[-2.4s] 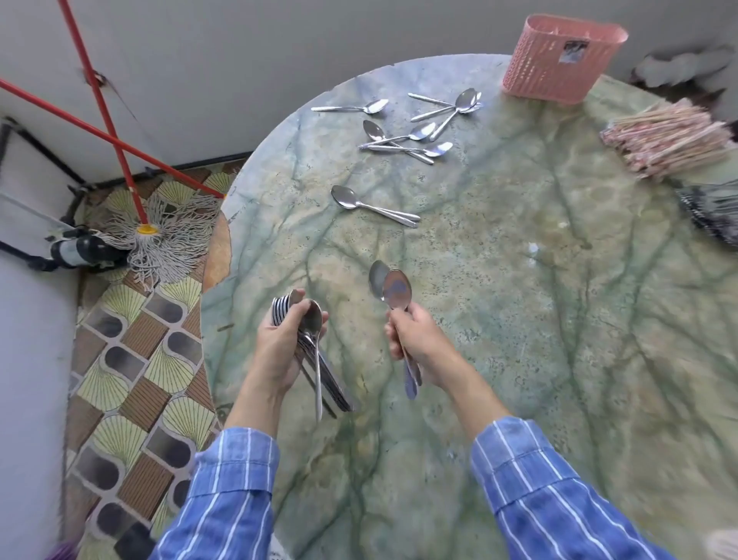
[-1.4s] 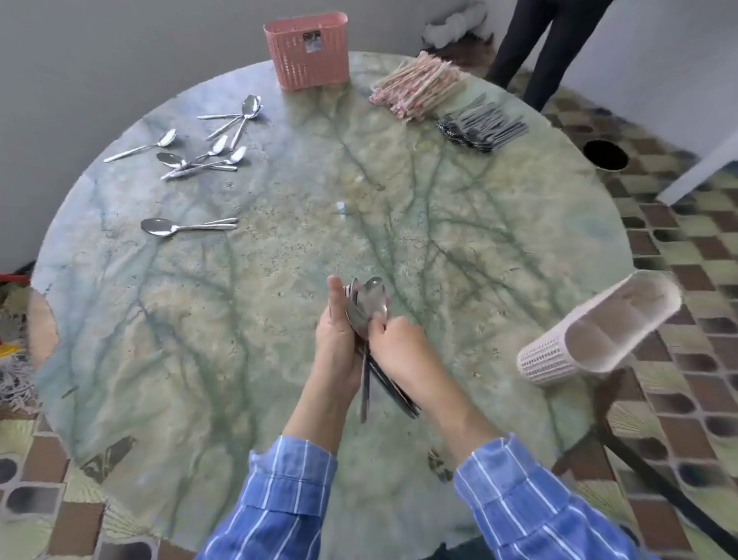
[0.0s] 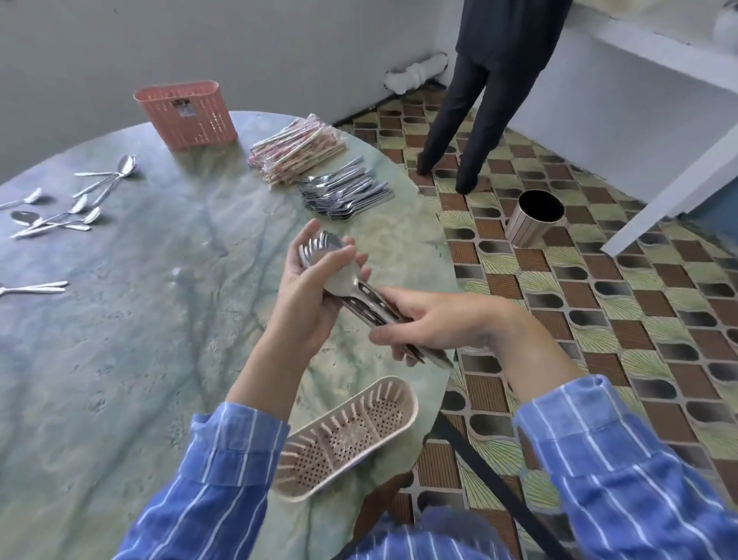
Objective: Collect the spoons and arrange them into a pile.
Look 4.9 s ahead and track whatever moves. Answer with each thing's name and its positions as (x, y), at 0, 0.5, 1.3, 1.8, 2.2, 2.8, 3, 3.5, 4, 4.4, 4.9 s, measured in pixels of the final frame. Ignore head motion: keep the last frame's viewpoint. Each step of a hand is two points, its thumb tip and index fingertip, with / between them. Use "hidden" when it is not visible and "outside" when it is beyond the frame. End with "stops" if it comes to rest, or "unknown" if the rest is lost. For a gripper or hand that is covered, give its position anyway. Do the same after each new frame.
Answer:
bunch of metal spoons: (363, 298) (425, 216) (377, 236) (375, 242) (382, 248) (383, 247) (384, 248) (386, 249) (387, 247) stops
left hand: (352, 254)/(330, 227) (415, 186)/(404, 191) (352, 221)/(340, 245) (346, 231)/(339, 238) (349, 247)/(343, 254) (373, 237)/(349, 248) (371, 238)/(344, 247) (380, 242)/(349, 254) (373, 241)/(356, 255) (350, 224)/(353, 230) (346, 150)/(343, 164)
right hand: (366, 333)/(362, 309) (450, 229)/(429, 216) (399, 228)/(384, 221) (390, 232)/(380, 231) (388, 228)/(375, 229) (384, 227)/(374, 235) (384, 226)/(370, 233) (384, 229)/(375, 233) (379, 225)/(372, 229) (367, 189)/(364, 193) (353, 123)/(350, 127)

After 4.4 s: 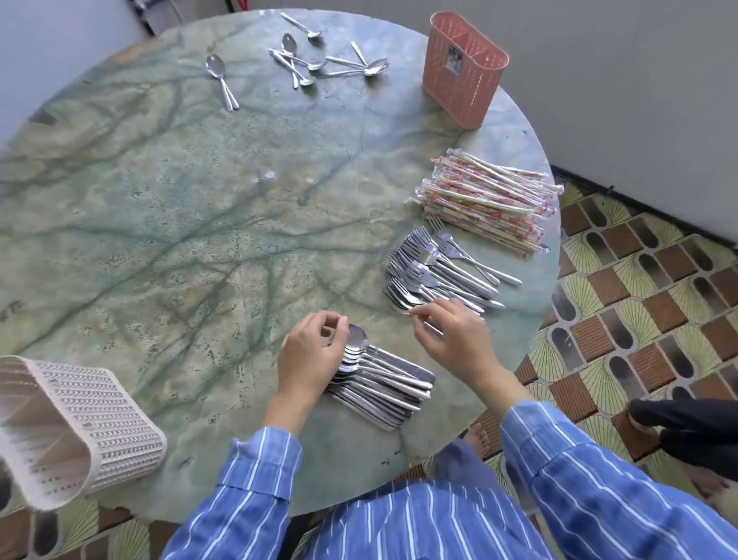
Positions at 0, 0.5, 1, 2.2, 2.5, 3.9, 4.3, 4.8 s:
three metal spoons: (359, 65) (359, 65) (359, 65) (359, 65) (364, 71) (341, 44) (341, 65) (316, 76)
metal spoon: (302, 27) (302, 27) (302, 27) (302, 27) (302, 27) (302, 27) (305, 29) (276, 26)
left hand: (343, 319)/(343, 326) (481, 261)/(464, 266) (502, 151)/(488, 159) (389, 57)/(385, 67) (376, 58)/(379, 83) (321, 11)/(318, 21) (310, 32)/(305, 29) (311, 41)/(320, 56)
right hand: (418, 319)/(414, 316) (536, 248)/(532, 247) (565, 128)/(563, 133) (419, 1)/(408, 11) (377, 23)/(368, 37) (339, 11)/(343, 20) (315, 23)/(306, 34) (282, 16)/(278, 16)

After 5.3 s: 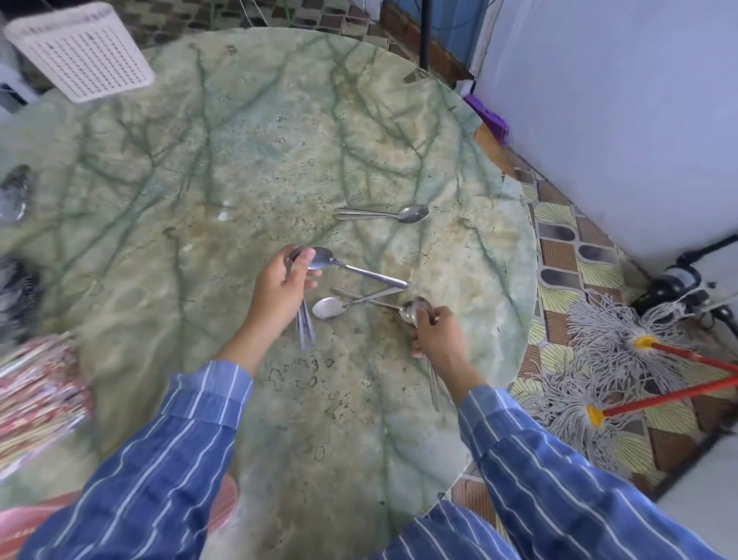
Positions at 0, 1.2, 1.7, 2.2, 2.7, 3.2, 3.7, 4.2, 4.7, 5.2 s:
three metal spoons: (300, 303) (294, 325) (280, 299) (107, 425) outside outside outside outside outside outside
metal spoon: (429, 352) (424, 245) (431, 221) (159, 346) hidden hidden hidden hidden hidden hidden
pair of metal spoons: (386, 215) (383, 213) (379, 225) (141, 368) outside outside hidden hidden hidden hidden
metal spoon: (352, 301) (354, 286) (247, 293) hidden hidden hidden hidden hidden hidden hidden
metal spoon: (392, 306) (424, 245) (429, 220) (165, 342) hidden hidden hidden hidden hidden hidden
left hand: (307, 249)/(313, 257) (325, 277)/(317, 281) (235, 231)/(251, 245) outside/(98, 322) outside outside outside outside outside outside
right hand: (421, 308)/(421, 318) (411, 213)/(418, 225) (398, 183)/(413, 201) (49, 327)/(111, 324) outside outside outside outside outside outside

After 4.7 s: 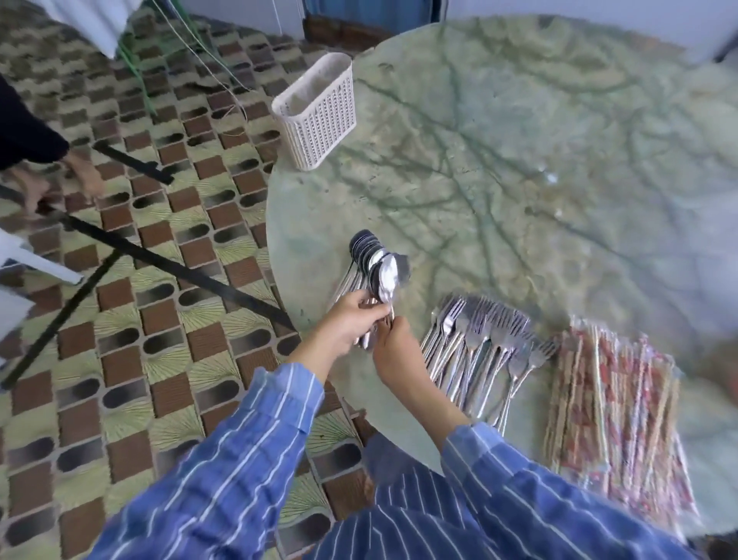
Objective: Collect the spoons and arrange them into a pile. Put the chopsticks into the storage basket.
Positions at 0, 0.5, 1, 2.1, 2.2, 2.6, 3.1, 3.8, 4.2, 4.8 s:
bunch of metal spoons: (364, 263) (364, 263) (370, 286) (362, 280) stops
white plastic cutlery basket: (316, 111) (316, 111) (316, 111) (316, 111) (316, 111) (316, 111) (317, 108) (447, 136) (505, 176) (496, 176)
left hand: (390, 305)/(388, 303) (390, 285)/(377, 273) (365, 280)/(352, 254) (364, 290)/(349, 242) (366, 284)/(349, 242) (331, 195)/(318, 180) (302, 132)/(279, 116) (437, 166)/(418, 153) (496, 231)/(499, 210) (483, 174)/(462, 138)
right hand: (383, 327)/(384, 330) (383, 296)/(390, 299) (385, 290)/(403, 293) (381, 292)/(383, 300) (383, 289)/(386, 297) (383, 200)/(383, 199) (334, 93)/(333, 75) (454, 139)/(452, 140) (510, 200)/(546, 172) (538, 192)/(565, 157)

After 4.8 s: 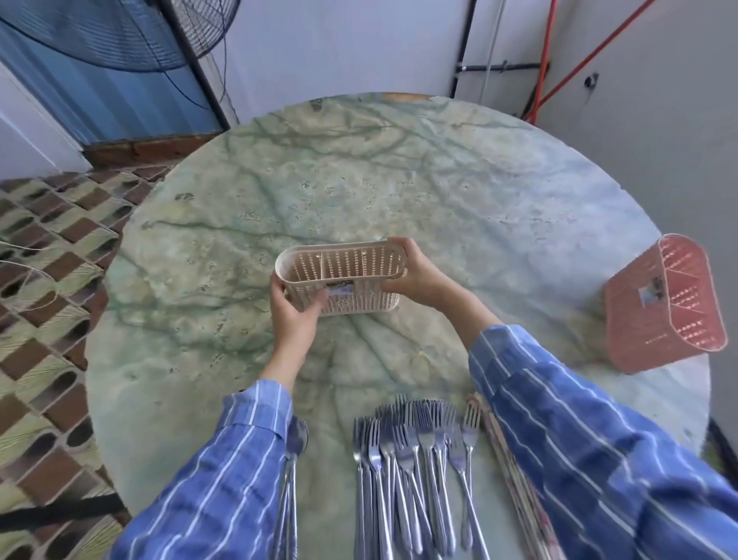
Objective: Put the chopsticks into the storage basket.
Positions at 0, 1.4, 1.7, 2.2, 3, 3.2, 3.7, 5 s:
pink plastic cutlery basket: (662, 305) (566, 289) (487, 279) (475, 272) stops
bundle of wrapped chopsticks: hidden hidden hidden hidden hidden hidden (603, 448) (607, 429)
left hand: (327, 290)/(288, 265) (552, 282)/(518, 263) (481, 289)/(446, 261) (464, 281)/(427, 263) (538, 419)/(494, 410) (558, 447)/(485, 435) (548, 449)/(491, 437) (549, 433)/(492, 433)
right hand: (385, 286)/(389, 242) (622, 321)/(625, 278) (545, 296)/(535, 253) (529, 281)/(530, 245) (579, 410)/(588, 389) (566, 431)/(585, 411) (584, 431)/(601, 444) (583, 412)/(590, 420)

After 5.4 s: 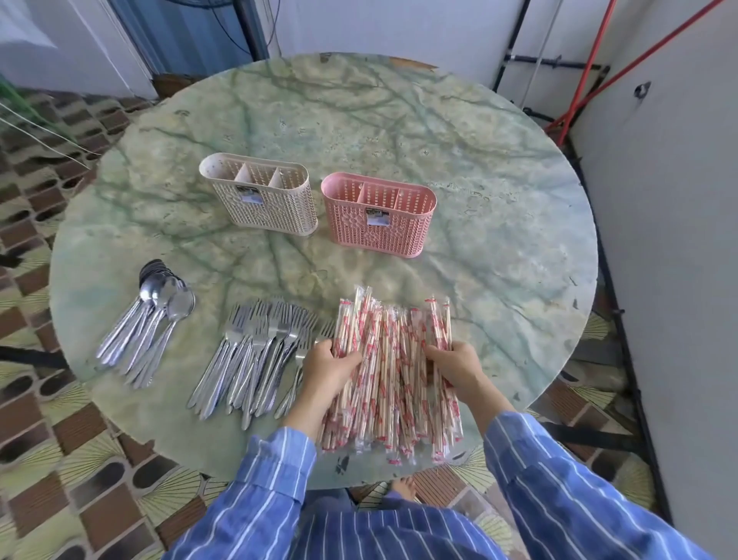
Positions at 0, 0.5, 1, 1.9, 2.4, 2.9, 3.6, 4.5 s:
bundle of wrapped chopsticks: (348, 364) (347, 329) (375, 161) (407, 168) (407, 174) (409, 173) (411, 176) (409, 168)
bundle of wrapped chopsticks: (443, 372) (451, 363) (475, 340) (498, 148) (447, 163) (432, 171) stops
left hand: (357, 352)/(347, 349) (367, 324)/(355, 319) (387, 154)/(381, 139) (418, 164)/(409, 181) (416, 195)/(412, 184) (409, 173)/(409, 164) (413, 177)/(418, 161) (413, 170)/(409, 129)
right hand: (423, 352)/(427, 359) (440, 348)/(441, 351) (471, 318)/(475, 314) (513, 119)/(504, 130) (434, 153)/(430, 159) (429, 169)/(437, 155) (431, 152)/(428, 136) (422, 171)/(432, 172)

